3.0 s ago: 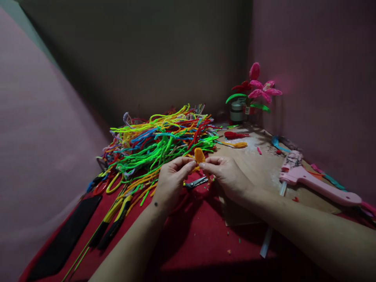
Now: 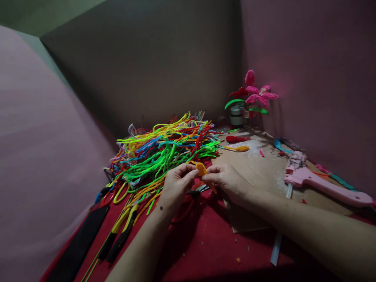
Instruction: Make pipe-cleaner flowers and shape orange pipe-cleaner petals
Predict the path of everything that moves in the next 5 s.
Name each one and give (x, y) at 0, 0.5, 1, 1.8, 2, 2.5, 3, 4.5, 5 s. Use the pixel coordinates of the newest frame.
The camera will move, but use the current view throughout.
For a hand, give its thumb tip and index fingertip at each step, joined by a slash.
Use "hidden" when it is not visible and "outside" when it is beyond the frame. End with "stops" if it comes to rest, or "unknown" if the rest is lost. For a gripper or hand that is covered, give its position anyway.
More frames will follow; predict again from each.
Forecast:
orange pipe-cleaner petal: (201, 170) (203, 171) (203, 174) (206, 164) (210, 163) (214, 157) (216, 151) (216, 151) (211, 158)
scissors with red and yellow handles: (194, 192) (194, 192) (194, 192) (194, 192) (194, 192) (194, 192) (194, 192) (198, 182) (200, 178)
left hand: (201, 170)/(200, 173) (204, 175)/(201, 178) (202, 171)/(203, 173) (205, 176)/(201, 183) (201, 174)/(200, 180) (192, 171)/(189, 183) (179, 200)/(185, 199) (191, 195)/(196, 177) (196, 191)/(198, 174)
right hand: (204, 181)/(207, 183) (205, 181)/(208, 184) (205, 184)/(208, 187) (204, 171)/(207, 175) (204, 170)/(206, 173) (209, 162)/(213, 167) (212, 158)/(216, 158) (211, 156)/(215, 158) (209, 169)/(210, 166)

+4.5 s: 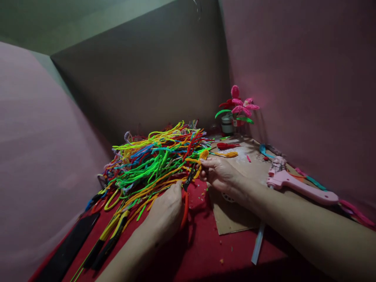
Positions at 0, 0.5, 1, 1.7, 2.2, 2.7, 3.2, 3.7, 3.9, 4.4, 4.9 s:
orange pipe-cleaner petal: (203, 157) (200, 163) (199, 171) (197, 168) (195, 172) (194, 175) (192, 178) stops
scissors with red and yellow handles: (186, 186) (189, 183) (174, 192) (154, 205) stops
left hand: (180, 200)/(187, 182) (186, 195)/(189, 179) unknown
right hand: (199, 161)/(203, 163) (198, 173)/(198, 170) (196, 179)/(198, 179) (194, 176)/(196, 174) (194, 168)/(194, 175) (193, 167)/(194, 176) (191, 173)/(190, 177) (194, 167)/(190, 167) (192, 171)/(190, 172) (190, 174)/(189, 177) (192, 168)/(191, 175)

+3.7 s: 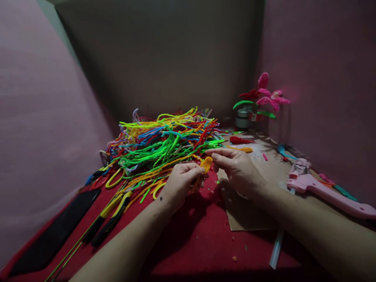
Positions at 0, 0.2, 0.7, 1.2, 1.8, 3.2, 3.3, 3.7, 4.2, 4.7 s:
orange pipe-cleaner petal: (206, 164) (206, 166) (205, 168) (207, 167) (206, 167) (211, 160) (211, 160) (214, 159) (215, 158) (214, 156)
left hand: (206, 170)/(205, 181) (206, 170)/(206, 180) (207, 168)/(209, 177) (208, 167)/(210, 177) (207, 170)/(208, 177) (208, 172)/(209, 177) (209, 172)/(209, 178) (210, 174)/(206, 182) (210, 177)/(208, 180) (205, 165)/(205, 174)
right hand: (213, 154)/(207, 154) (210, 159)/(206, 160) (207, 162)/(205, 165) (211, 156)/(207, 163) (208, 160)/(206, 163) (205, 168)/(206, 169) (206, 167)/(207, 169) (206, 166)/(211, 170) stops

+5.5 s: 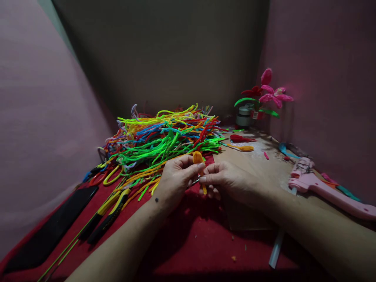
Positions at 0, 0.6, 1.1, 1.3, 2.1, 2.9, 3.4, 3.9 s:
orange pipe-cleaner petal: (199, 160) (193, 158) (208, 163) (208, 163) (236, 143) (244, 152) stops
left hand: (206, 164)/(204, 170) (202, 162)/(199, 168) (212, 174)/(209, 185) (209, 174)/(208, 186) (229, 151)/(225, 155) (173, 149)/(172, 151) (167, 161)/(167, 165) (169, 165)/(168, 170)
right hand: (200, 182)/(205, 188) (209, 189)/(209, 191) (209, 162)/(205, 164) (209, 166)/(206, 168) (197, 208)/(207, 208) (201, 211)/(211, 212) (199, 205)/(209, 209) (198, 203)/(209, 207)

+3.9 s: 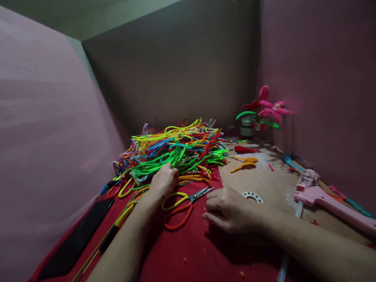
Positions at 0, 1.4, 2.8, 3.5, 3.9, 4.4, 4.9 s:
left hand: (177, 178)/(176, 182) (178, 162)/(176, 162) (208, 174)/(210, 174) (205, 173)/(207, 173) (206, 175)/(208, 171) (211, 180)/(214, 180) (209, 176)/(211, 179)
right hand: (206, 217)/(216, 220) (221, 158)/(215, 157) (208, 175)/(211, 188) (209, 177)/(208, 186) (209, 175)/(206, 185) (209, 175)/(210, 191) (213, 168)/(207, 186)

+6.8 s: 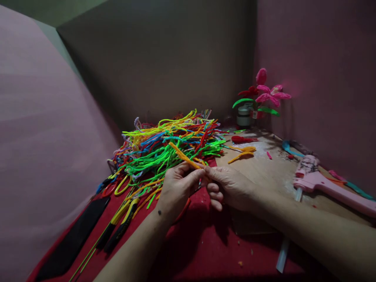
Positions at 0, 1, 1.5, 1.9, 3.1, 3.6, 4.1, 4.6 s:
left hand: (206, 170)/(207, 170) (203, 167)/(198, 177) (204, 168)/(198, 178) (206, 169)/(201, 178) (203, 167)/(194, 179) (206, 169)/(201, 178) stops
right hand: (204, 166)/(204, 181) (202, 172)/(199, 184) (202, 179)/(203, 186) (202, 182)/(205, 184) (202, 183)/(207, 189) (201, 176)/(205, 184) (201, 175)/(207, 183) (201, 183)/(207, 190)

